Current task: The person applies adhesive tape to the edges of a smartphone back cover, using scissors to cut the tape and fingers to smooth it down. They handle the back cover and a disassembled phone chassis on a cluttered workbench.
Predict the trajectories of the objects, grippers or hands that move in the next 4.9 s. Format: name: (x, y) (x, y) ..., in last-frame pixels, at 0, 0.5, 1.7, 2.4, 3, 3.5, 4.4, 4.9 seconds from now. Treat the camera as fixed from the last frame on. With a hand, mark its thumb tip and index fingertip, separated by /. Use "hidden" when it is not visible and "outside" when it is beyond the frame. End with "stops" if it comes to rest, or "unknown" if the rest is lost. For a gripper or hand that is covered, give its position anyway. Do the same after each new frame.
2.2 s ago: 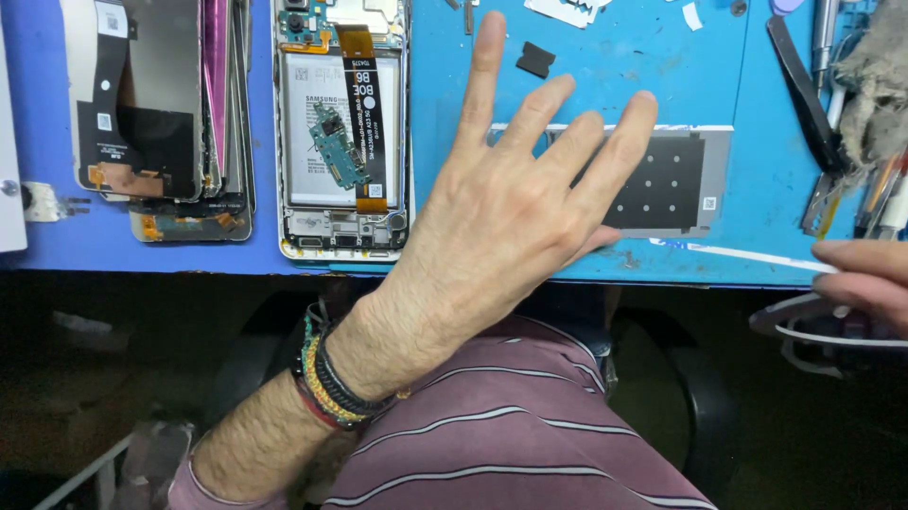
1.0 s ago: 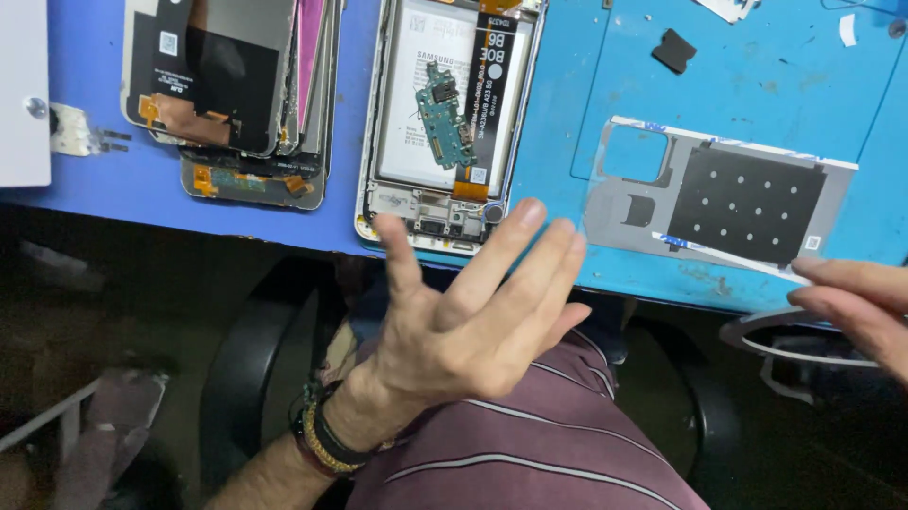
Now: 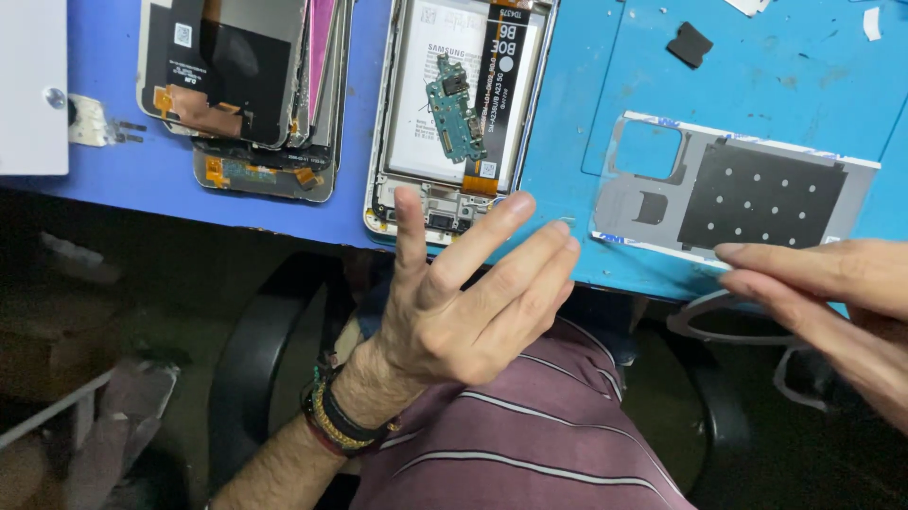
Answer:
left hand: (570, 256)/(580, 247) (571, 250)/(583, 247) (586, 243)/(601, 244) (603, 260)/(602, 238) (596, 261)/(597, 243) (589, 266)/(594, 245) (588, 261)/(593, 244) (584, 259)/(589, 244)
right hand: (769, 310)/(736, 253) (768, 305)/(730, 252) (761, 306)/(719, 259) (740, 322)/(725, 239) (797, 353)/(741, 288) (786, 307)/(729, 257) (789, 312)/(723, 249) (779, 310)/(722, 256)

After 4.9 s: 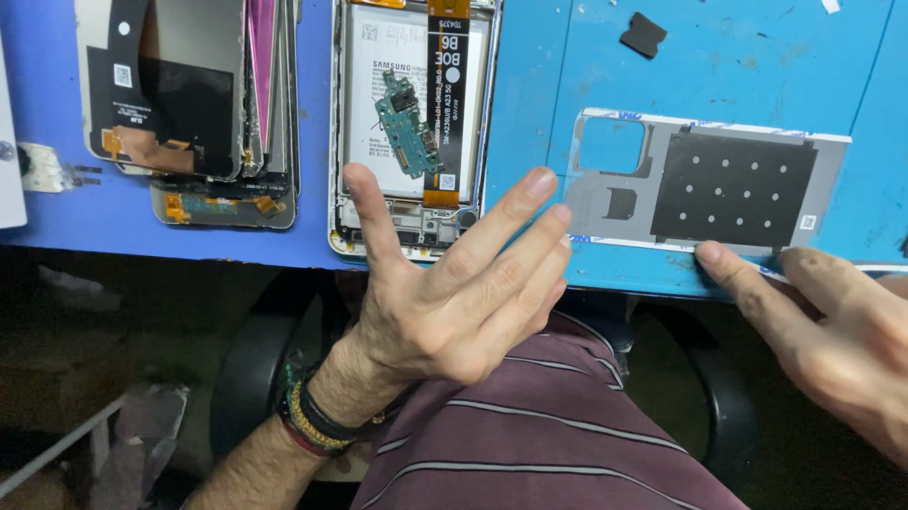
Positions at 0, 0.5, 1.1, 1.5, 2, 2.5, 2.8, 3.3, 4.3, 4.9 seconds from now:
left hand: (569, 250)/(573, 234) (569, 251)/(574, 238) (566, 258)/(569, 239) (611, 288)/(611, 232) (666, 309)/(693, 245) (661, 293)/(691, 248) (657, 266)/(665, 272) (661, 273)/(682, 267) (664, 278)/(677, 270) (662, 275)/(680, 274)
right hand: (777, 286)/(715, 234) (775, 287)/(712, 233) (793, 290)/(705, 230) (774, 285)/(701, 229) (778, 302)/(705, 237) (839, 347)/(786, 272) (877, 310)/(805, 248) (841, 314)/(790, 257) (832, 308)/(786, 258) (794, 301)/(813, 292)

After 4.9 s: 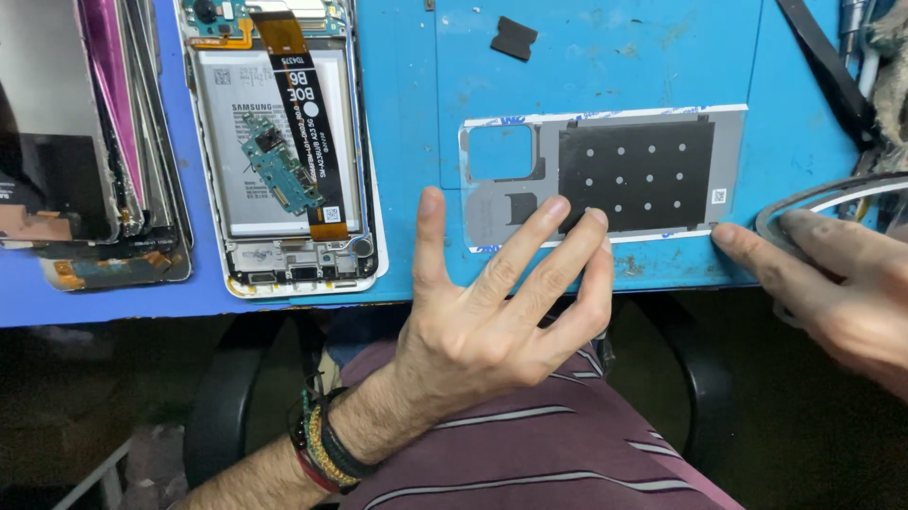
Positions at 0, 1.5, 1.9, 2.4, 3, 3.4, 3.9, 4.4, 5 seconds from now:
thin roll of adhesive tape: (844, 213) (829, 206) (824, 200) (833, 199) (841, 186) (808, 133) (904, 182) outside outside
small steel scissors: hidden hidden hidden hidden hidden hidden hidden outside (878, 155)
left hand: (589, 263)/(602, 261) (661, 269)/(677, 220) (659, 288)/(674, 231) (672, 309)/(689, 222) (683, 249)/(738, 191) (659, 240)/(732, 160) (820, 230)/(881, 150) (808, 202)/(814, 191) (843, 192)/(823, 184)
right hand: (742, 266)/(761, 254) (757, 264)/(688, 213) (763, 251)/(694, 206) (773, 258)/(700, 206) (782, 261)/(781, 193) (842, 180)/(800, 142) outside outside outside

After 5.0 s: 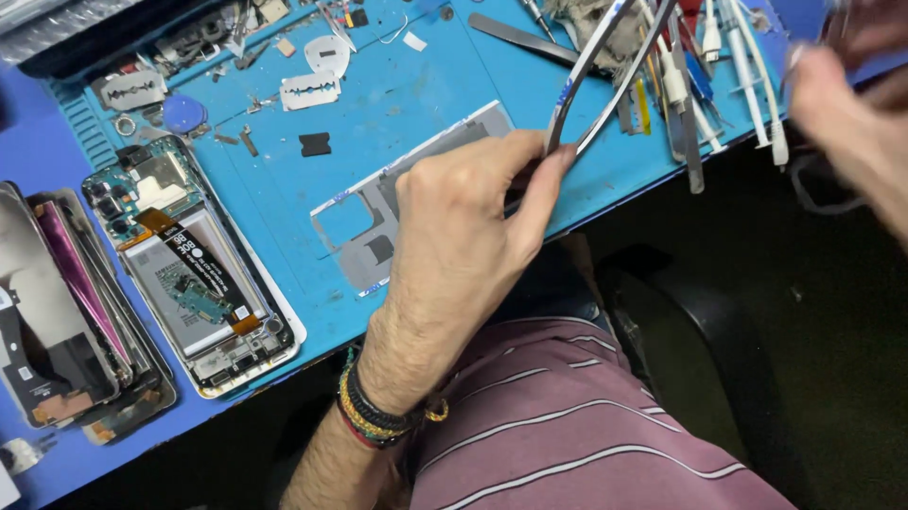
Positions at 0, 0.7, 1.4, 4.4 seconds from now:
thin roll of adhesive tape: (610, 71) (604, 85) (611, 88) outside
small steel scissors: (635, 97) (585, 225) (575, 226) (715, 188)
left hand: (561, 160)/(546, 162) (564, 161)/(558, 159) (563, 165)/(551, 171) (480, 308)/(447, 277)
right hand: (786, 84)/(796, 67) (600, 254)/(644, 237) (599, 253)/(655, 230) (674, 173)/(690, 172)

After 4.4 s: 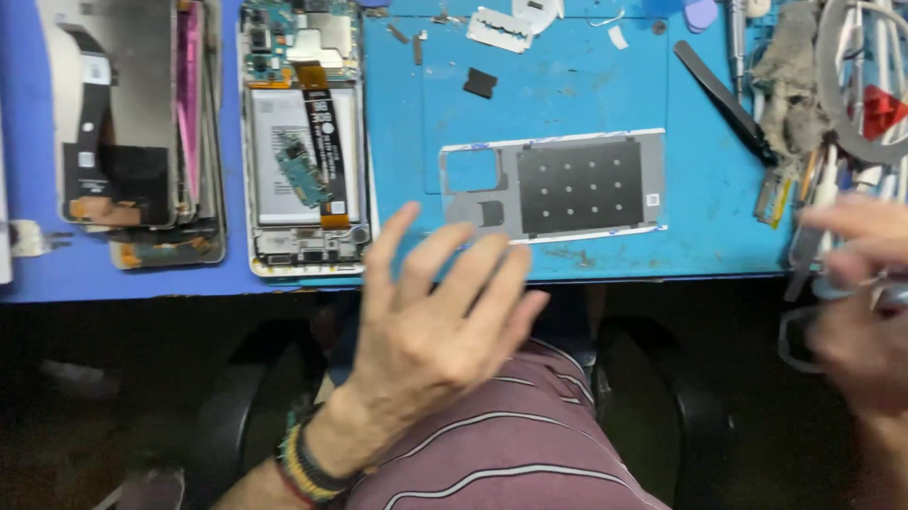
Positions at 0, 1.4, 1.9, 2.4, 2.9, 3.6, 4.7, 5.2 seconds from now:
grey phone back cover: (553, 186) (553, 186) (553, 186) (553, 186) (553, 186) (553, 186) (568, 184) (545, 243)
thin roll of adhesive tape: (882, 71) (882, 71) (882, 71) (906, 47) outside outside outside (906, 163)
small steel scissors: (865, 290) (632, 284) (739, 228) (722, 220) stops
left hand: (546, 293)/(534, 249) (503, 314)/(439, 205) (521, 302)/(546, 300) (540, 294)/(562, 285) (603, 288)/(649, 220) (547, 267)/(605, 194) (572, 238)/(550, 131) (470, 243)/(498, 206)
right hand: (768, 266)/(790, 272) (582, 271)/(562, 232) (782, 274)/(773, 238) outside (771, 263)/(794, 243) (899, 50)/outside outside unknown

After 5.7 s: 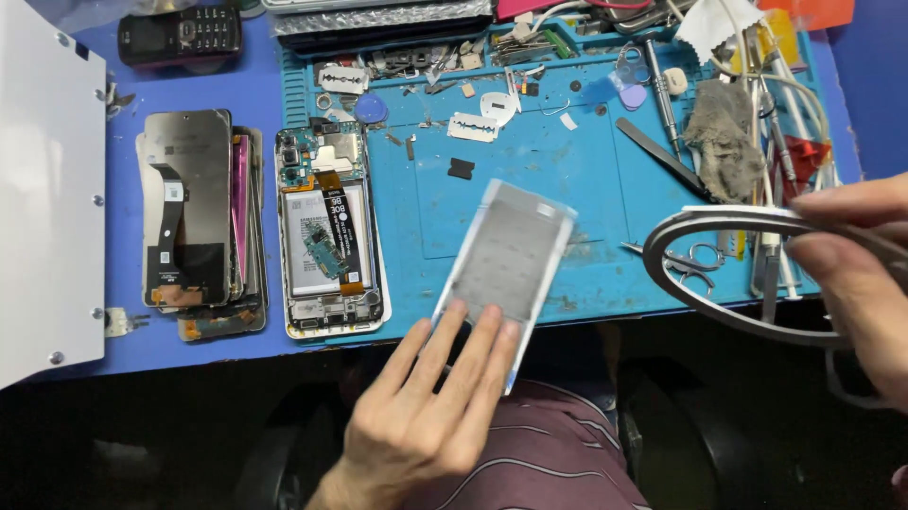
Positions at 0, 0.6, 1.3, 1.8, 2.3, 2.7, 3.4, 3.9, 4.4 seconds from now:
grey phone back cover: (499, 286) (520, 286) stops
thin roll of adhesive tape: (773, 276) (708, 294) (725, 301) (679, 288) (616, 242) (643, 219) (604, 191) (585, 177) (593, 182)
left hand: (495, 368)/(512, 327) (585, 315)/(584, 256) (584, 315)/(586, 288) (575, 301)/(574, 281) (534, 284)/(528, 266) (502, 292)/(496, 276) (531, 296)/(460, 222) (496, 267)/(467, 231) (483, 263)/(467, 230)
right hand: (817, 246)/(812, 201) (705, 298)/(696, 264) (697, 312)/(680, 280) (674, 309)/(647, 284) (673, 317)/(603, 261) (640, 315)/(592, 264) (591, 205)/(572, 199) (577, 213)/(561, 208) (586, 220)/(567, 213)

